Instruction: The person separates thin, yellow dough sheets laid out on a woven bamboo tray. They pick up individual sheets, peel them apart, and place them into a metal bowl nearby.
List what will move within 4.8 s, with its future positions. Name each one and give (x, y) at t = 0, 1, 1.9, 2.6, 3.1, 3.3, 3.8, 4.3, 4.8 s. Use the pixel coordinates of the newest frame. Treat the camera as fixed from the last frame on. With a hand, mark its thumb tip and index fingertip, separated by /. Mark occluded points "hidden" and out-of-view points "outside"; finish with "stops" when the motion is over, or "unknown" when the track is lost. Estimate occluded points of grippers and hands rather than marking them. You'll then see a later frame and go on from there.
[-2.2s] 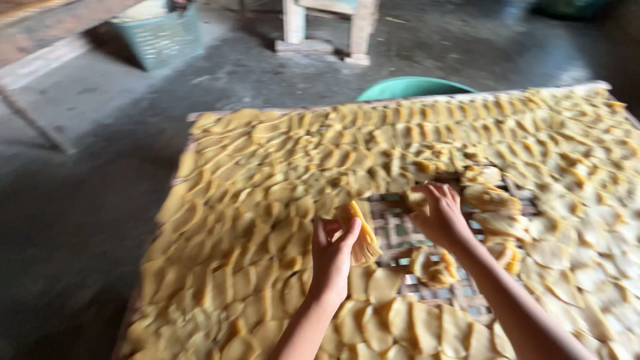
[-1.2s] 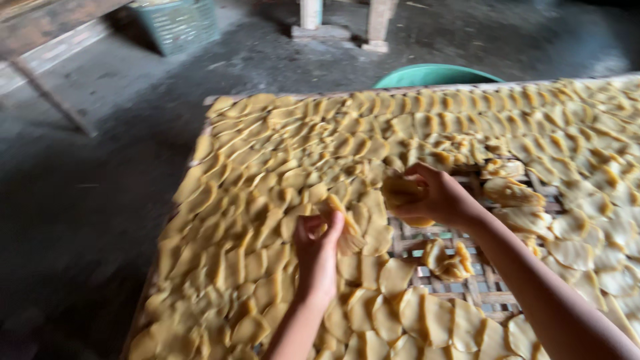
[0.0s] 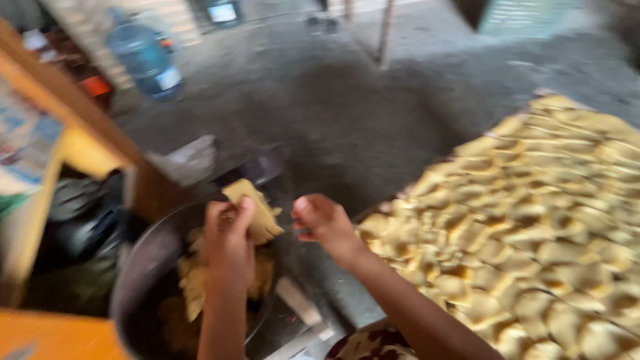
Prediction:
stack of yellow dough sheets: (254, 211) (624, 313) outside outside outside outside outside outside outside
left hand: (244, 202)/(239, 205) (630, 299)/(610, 292) outside outside outside outside outside outside outside/(632, 320)
right hand: (298, 211)/(295, 209) outside outside outside outside outside outside outside outside

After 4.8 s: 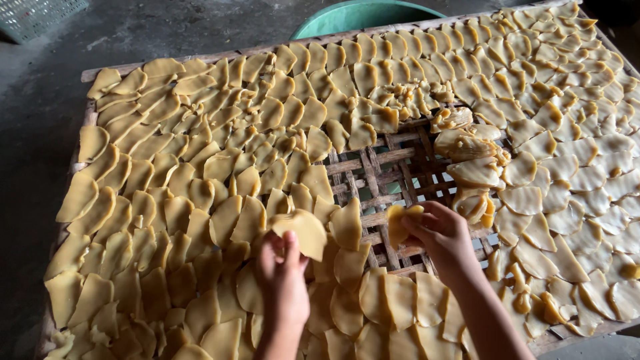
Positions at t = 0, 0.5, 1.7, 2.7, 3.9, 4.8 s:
stack of yellow dough sheets: (301, 233) (337, 250) (303, 249) (362, 255) (363, 260) (354, 260)
thin yellow dough sheet: (402, 224) (375, 255) (399, 302) stops
left hand: (289, 237)/(290, 235) (314, 256)/(318, 244) (280, 256)/(287, 253) (374, 268)/(359, 250) (363, 279)/(358, 255) (338, 258)/(343, 256)
right hand: (404, 218)/(401, 210) (377, 249)/(376, 233) (376, 217)/(378, 204) (380, 261)/(375, 252) (369, 282)/(376, 265) (398, 261)/(402, 248)

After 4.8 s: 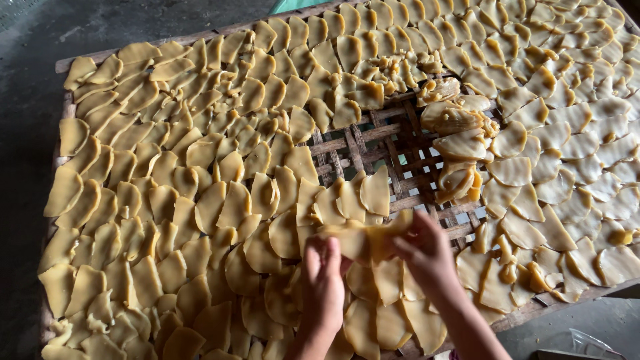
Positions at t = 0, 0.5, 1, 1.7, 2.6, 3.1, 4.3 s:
stack of yellow dough sheets: (347, 241) (353, 248) (375, 247) (368, 234) (377, 240) (388, 242) (365, 235)
thin yellow dough sheet: (389, 238) (399, 226) (411, 218) stops
thin yellow dough sheet: hidden hidden hidden (392, 228) (404, 187) stops
left hand: (330, 239)/(336, 237) (338, 248)/(340, 249) (371, 253)/(365, 257) (364, 239)/(365, 240) (364, 242)/(364, 240) (375, 249)/(380, 243) (334, 233)/(347, 230)
right hand: (391, 240)/(395, 227) (399, 234)/(412, 200) (389, 258)/(387, 249) (392, 240)/(390, 233) (395, 226)/(399, 213) (396, 252)/(396, 243) (426, 229)/(438, 198)

